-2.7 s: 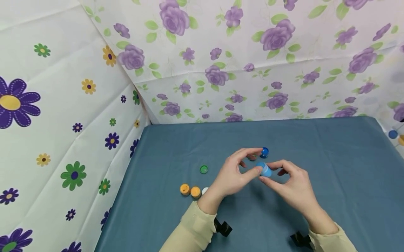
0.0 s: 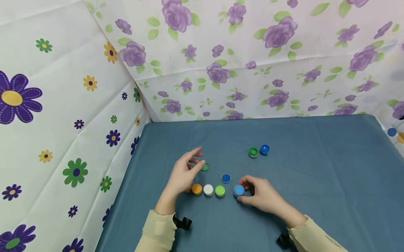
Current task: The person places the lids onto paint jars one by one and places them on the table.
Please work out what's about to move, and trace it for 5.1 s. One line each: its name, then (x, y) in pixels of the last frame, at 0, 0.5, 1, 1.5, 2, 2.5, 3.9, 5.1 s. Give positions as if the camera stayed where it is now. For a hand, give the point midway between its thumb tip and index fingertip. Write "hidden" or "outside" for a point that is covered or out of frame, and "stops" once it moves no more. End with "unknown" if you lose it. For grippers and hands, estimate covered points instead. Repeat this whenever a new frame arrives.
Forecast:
dark blue paint jar: (264, 150) (264, 150) (264, 150) (264, 150) (264, 150) (265, 150) (269, 153) (274, 158)
left hand: (201, 153) (200, 152) (202, 152) (202, 152) (214, 154) (217, 157) (219, 160) (229, 178)
right hand: (234, 190) (229, 192) (228, 193) (233, 192) (265, 162) (260, 149) (264, 154) (269, 159)

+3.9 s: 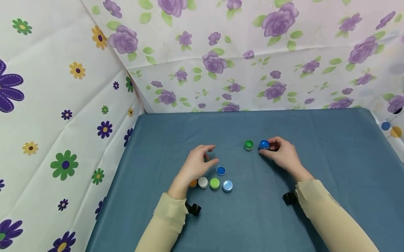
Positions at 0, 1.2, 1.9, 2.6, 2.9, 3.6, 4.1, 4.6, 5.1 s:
dark blue paint jar: (264, 146) (269, 151) (268, 152) (264, 156) (261, 157) (257, 157) stops
dark blue lid: (221, 171) (222, 169) (221, 164) (232, 151) (236, 149) (250, 152) (251, 156) stops
left hand: (214, 152) (224, 170) (222, 163) (232, 148) (235, 147) (248, 151) (251, 154) stops
right hand: (259, 146) (265, 151) (263, 152) (260, 156) (258, 157) (252, 156) stops

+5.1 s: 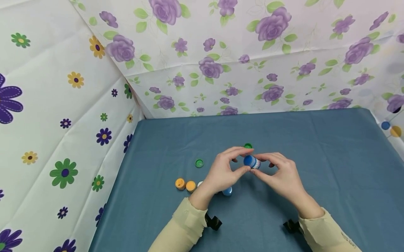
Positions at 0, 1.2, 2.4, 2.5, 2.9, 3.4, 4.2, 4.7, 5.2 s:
dark blue paint jar: (254, 163) (254, 163) (253, 162) (253, 161) (253, 162) (252, 164) (250, 166) (248, 169) (251, 174)
dark blue lid: (249, 161) (248, 160) (247, 160) (248, 159) (247, 159) (247, 162) (245, 162) (244, 166) (251, 171)
left hand: (249, 157) (248, 158) (245, 158) (247, 157) (247, 157) (246, 160) (245, 162) (245, 165) (225, 159)
right hand: (251, 163) (250, 163) (249, 161) (249, 161) (249, 163) (248, 165) (247, 168) (243, 168) (243, 172)

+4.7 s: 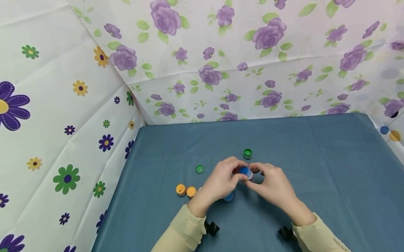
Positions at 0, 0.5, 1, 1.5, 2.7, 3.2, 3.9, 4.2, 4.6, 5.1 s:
dark blue paint jar: (248, 174) (251, 179) (246, 195) (240, 198) stops
dark blue lid: (244, 172) (251, 176) (246, 193) (240, 196) stops
dark green paint jar: (247, 153) (247, 153) (247, 153) (247, 153) (248, 154) (248, 155) (259, 157) (262, 159) (260, 160) (260, 162)
left hand: (245, 170) (225, 164) (198, 163) (193, 161) (194, 160) (193, 161) (191, 161) (193, 160) (195, 158) (198, 164)
right hand: (243, 173) (243, 177) (239, 194) (234, 197) (244, 154) (244, 155) (254, 158) (257, 159) (257, 162) (258, 164)

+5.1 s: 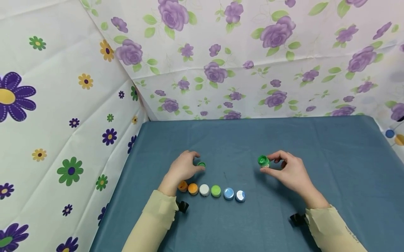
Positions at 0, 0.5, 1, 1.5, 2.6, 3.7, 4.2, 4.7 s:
dark green paint jar: (263, 162) (263, 162) (263, 161) (254, 163) (249, 164) stops
dark green lid: (201, 165) (203, 164) (203, 157) (217, 148) (233, 152) (245, 163) stops
left hand: (200, 161) (203, 166) (206, 157) (218, 147) (234, 150) (244, 162) (244, 161) (242, 156)
right hand: (260, 164) (259, 164) (259, 163) (250, 165) (246, 165) stops

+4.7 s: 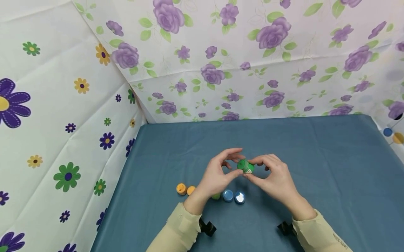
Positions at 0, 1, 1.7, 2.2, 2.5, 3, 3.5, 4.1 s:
dark green paint jar: (249, 168) (249, 168) (249, 169) (248, 169) (248, 168) (249, 174) (250, 170) (260, 200)
dark green lid: (243, 165) (243, 165) (244, 166) (242, 167) (242, 165) (243, 171) (246, 167) (260, 198)
left hand: (240, 158) (243, 163) (243, 163) (241, 164) (243, 164) (245, 170) (243, 161) (209, 154)
right hand: (244, 169) (244, 169) (244, 169) (243, 170) (243, 169) (244, 175) (244, 170) (249, 200)

